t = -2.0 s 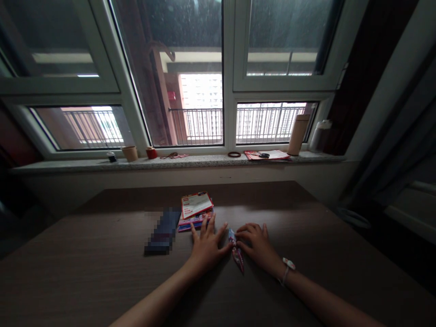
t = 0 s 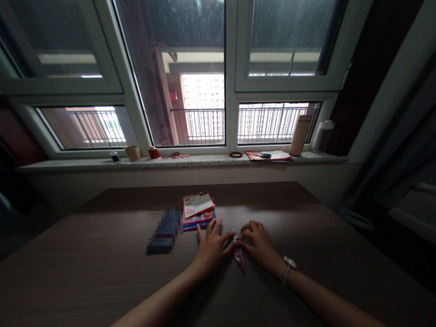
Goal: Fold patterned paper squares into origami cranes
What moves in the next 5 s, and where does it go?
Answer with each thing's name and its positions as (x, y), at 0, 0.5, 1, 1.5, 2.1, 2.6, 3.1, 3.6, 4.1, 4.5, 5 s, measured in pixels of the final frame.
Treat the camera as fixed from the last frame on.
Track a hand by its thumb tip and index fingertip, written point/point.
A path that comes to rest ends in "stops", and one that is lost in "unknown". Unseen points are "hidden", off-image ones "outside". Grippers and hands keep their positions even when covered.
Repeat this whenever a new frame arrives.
folded patterned origami paper: (238, 250) (238, 250) (232, 242) (248, 226) (243, 230) (246, 235) (243, 235) (241, 234) (240, 230) (238, 227) (238, 225)
left hand: (235, 243)/(236, 234) (235, 244)/(236, 232) (229, 247)/(230, 237) (225, 244)/(230, 226) (228, 248)/(233, 236) (239, 242)/(244, 232) (238, 239)/(239, 235) (238, 239)/(239, 233) (237, 240)/(240, 235) (237, 239)/(239, 235) (236, 234)/(239, 235)
right hand: (238, 241)/(238, 242) (238, 243)/(239, 236) (241, 240)/(238, 240) (253, 229)/(252, 229) (249, 234)/(244, 234) (249, 234)/(242, 232) (250, 234)/(240, 231) (246, 234)/(241, 236) stops

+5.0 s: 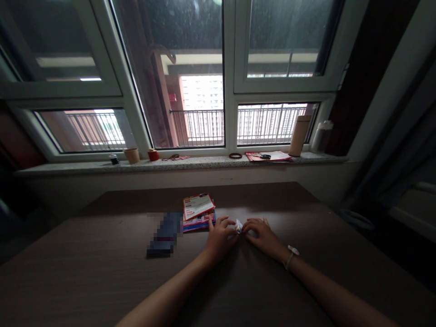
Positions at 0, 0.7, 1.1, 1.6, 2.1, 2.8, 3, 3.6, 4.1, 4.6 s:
left hand: (237, 237)/(240, 237) (238, 235)/(238, 235) (236, 234)/(237, 235) (236, 235)/(235, 235) (237, 234)/(235, 234) (237, 233)/(234, 234) (238, 234)/(234, 232) (237, 234)/(234, 232) (238, 233)/(234, 233) (236, 233)/(235, 225)
right hand: (246, 235)/(243, 236) (245, 231)/(243, 233) (244, 231)/(242, 235) (242, 233)/(242, 236) (241, 230)/(242, 236) stops

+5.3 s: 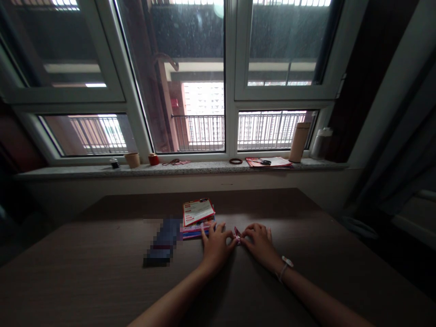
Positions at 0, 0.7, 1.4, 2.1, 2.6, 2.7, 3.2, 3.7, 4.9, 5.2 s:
left hand: (236, 240)/(234, 240) (238, 239)/(236, 238) (237, 241)/(235, 241) (237, 240)/(237, 235) (238, 240)/(237, 231) (238, 240)/(237, 231) (237, 240)/(234, 229) (238, 241)/(237, 234) (238, 241)/(234, 229) (237, 243)/(237, 236)
right hand: (241, 238)/(241, 239) (241, 239)/(241, 239) (240, 240)/(241, 238) (241, 240)/(239, 233) (241, 240)/(237, 230) (240, 240)/(237, 230) (241, 240)/(241, 227) (241, 241)/(240, 235) stops

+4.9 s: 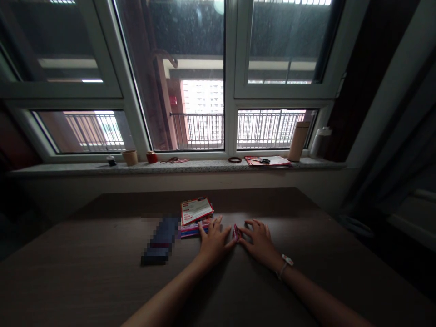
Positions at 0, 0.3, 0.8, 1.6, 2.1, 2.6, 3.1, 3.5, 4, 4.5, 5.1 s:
left hand: (236, 239)/(232, 228) (235, 241)/(235, 234) (233, 241)/(236, 235) (233, 239)/(234, 241) (235, 242)/(236, 244) (234, 240)/(236, 242) (235, 239)/(236, 239) (234, 238)/(234, 237) (234, 237)/(234, 239) (233, 236)/(233, 233) (237, 241)/(239, 236)
right hand: (240, 240)/(238, 230) (239, 240)/(237, 231) (241, 240)/(239, 236) (241, 241)/(240, 240) (241, 242)/(240, 243) (242, 239)/(240, 240) stops

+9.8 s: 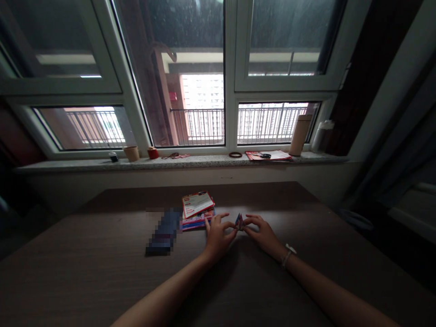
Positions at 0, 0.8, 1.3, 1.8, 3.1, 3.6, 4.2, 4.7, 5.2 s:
folded patterned origami paper: (239, 223) (239, 227) (238, 229) (238, 233) (238, 231) stops
left hand: (236, 230)/(237, 229) (239, 230)/(237, 231) (236, 230)/(235, 228) (235, 231)/(234, 221) (238, 233)/(237, 222) (236, 232)/(237, 222) (237, 233)/(235, 218) (235, 234)/(234, 226) (237, 233)/(235, 230)
right hand: (244, 228)/(243, 226) (244, 230)/(241, 225) (241, 231)/(240, 229) (240, 233)/(241, 229) (240, 233)/(239, 231) (240, 235)/(239, 234) (240, 236)/(238, 224) (240, 234)/(238, 223) (241, 233)/(240, 227)

